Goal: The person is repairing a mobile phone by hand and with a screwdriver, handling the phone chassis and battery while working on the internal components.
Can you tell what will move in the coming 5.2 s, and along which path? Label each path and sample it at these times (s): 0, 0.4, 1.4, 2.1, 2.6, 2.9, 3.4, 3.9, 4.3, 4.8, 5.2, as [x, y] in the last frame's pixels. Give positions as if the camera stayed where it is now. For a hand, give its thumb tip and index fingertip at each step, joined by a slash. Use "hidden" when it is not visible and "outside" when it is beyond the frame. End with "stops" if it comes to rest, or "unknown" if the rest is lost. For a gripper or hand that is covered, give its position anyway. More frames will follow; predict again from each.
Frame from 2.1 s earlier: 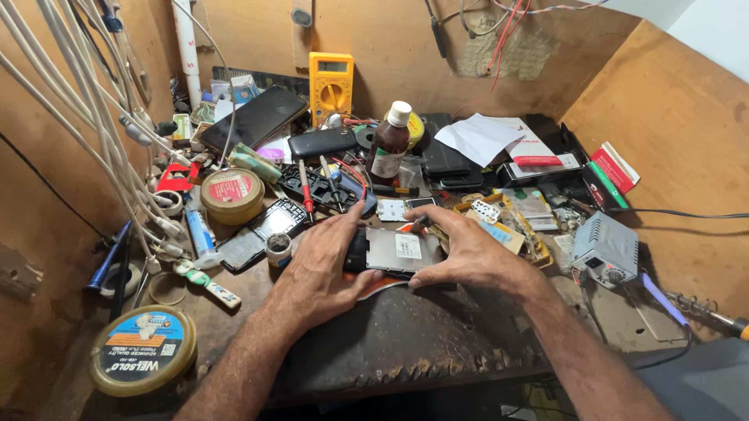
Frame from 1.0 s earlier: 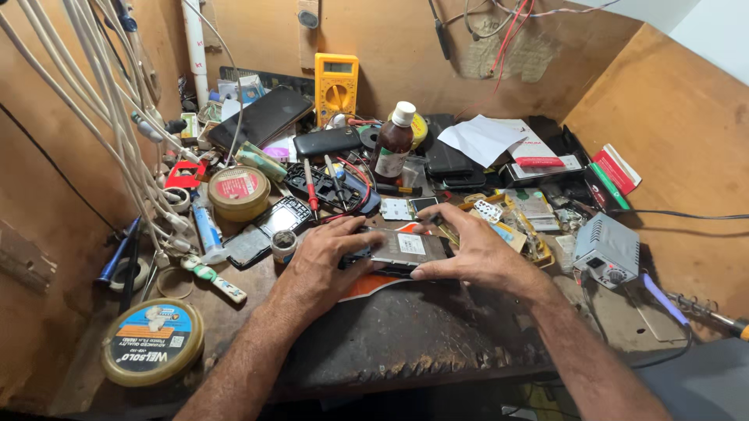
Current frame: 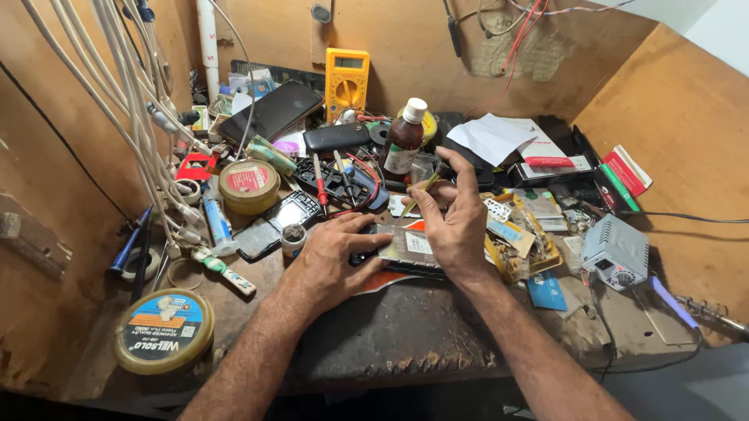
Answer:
black phone chassis with white battery: [400, 257] [400, 258] [399, 248] [405, 247] [405, 246] [403, 247] [408, 248] [411, 247] stops
silver metal plate with white label: [408, 247] [407, 247] [407, 239] [413, 237] [412, 235] [412, 236] [417, 235] [423, 228] [423, 220] stops
yellow screwdriver with black cap: [423, 189] [421, 192] [412, 184] [414, 184] [417, 183] [423, 182] [485, 175] [499, 205] [496, 209] [509, 205] [508, 207]
left hand: [381, 263]/[388, 238] [380, 264]/[387, 238] [385, 255]/[391, 229] [384, 254]/[392, 229] [387, 253]/[393, 227] [386, 252]/[390, 226] [387, 250]/[393, 228] [381, 236]/[391, 222] [381, 230]/[391, 215] [379, 228]/[386, 211] [378, 227]/[385, 212]
right hand: [415, 190]/[437, 152] [414, 192]/[433, 156] [405, 185]/[419, 142] [405, 184]/[421, 139] [412, 180]/[427, 131] [420, 179]/[440, 132] [480, 177]/[509, 134] [494, 209]/[520, 172] [486, 212]/[508, 181] [492, 211]/[504, 196] [490, 213]/[499, 209]

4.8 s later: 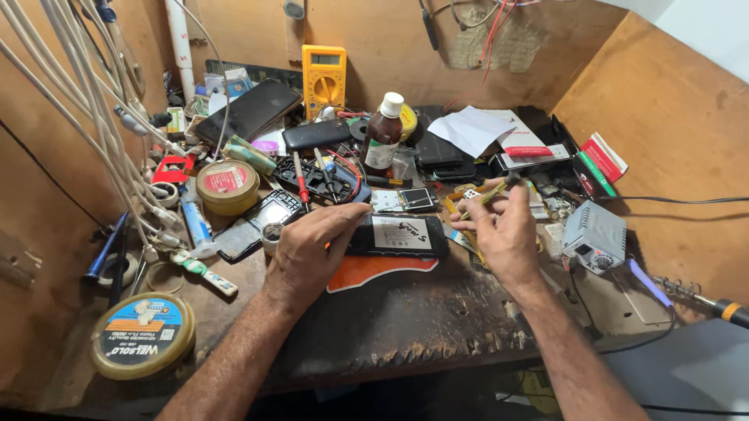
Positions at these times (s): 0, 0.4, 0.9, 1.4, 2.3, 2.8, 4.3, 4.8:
silver metal plate with white label: [401, 212] [400, 210] [397, 198] [439, 217] [476, 213] [476, 214] [464, 215] [464, 215]
yellow screwdriver with black cap: [488, 195] [488, 198] [516, 193] [499, 199] [532, 206] [525, 204] [453, 234] [448, 234]
orange mat with white edge: [378, 268] [378, 268] [378, 268] [378, 268] [411, 266] [412, 265] [411, 245] [410, 244]
left hand: [358, 224]/[365, 207] [357, 223]/[363, 207] [348, 216]/[355, 199] [389, 220]/[406, 207] [397, 266]/[383, 202] [396, 265]/[380, 205] [392, 264]/[361, 212] [391, 263]/[360, 215]
right hand: [473, 202]/[483, 187] [470, 204]/[479, 200] [490, 199]/[495, 194] [483, 196]/[468, 210] [507, 207]/[519, 195] [501, 209]/[520, 199] [435, 233]/[437, 231] [429, 233]/[432, 232]

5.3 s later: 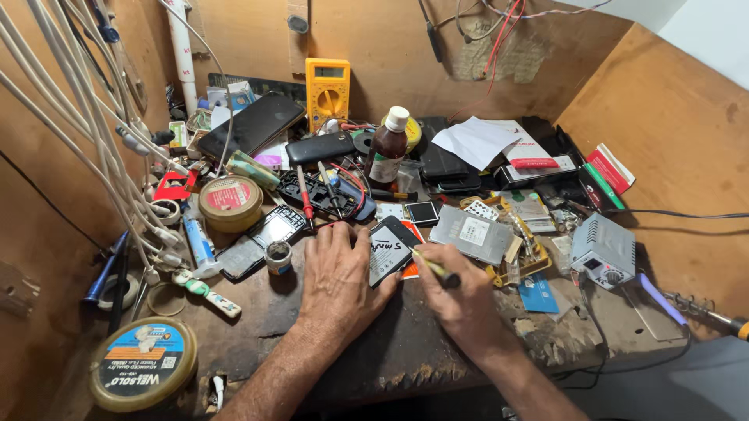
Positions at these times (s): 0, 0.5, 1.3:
yellow screwdriver with black cap: [434, 268] [417, 282] [466, 252]
right hand: [419, 263]/[422, 256] [416, 284]/[417, 264] [447, 250]/[449, 251]

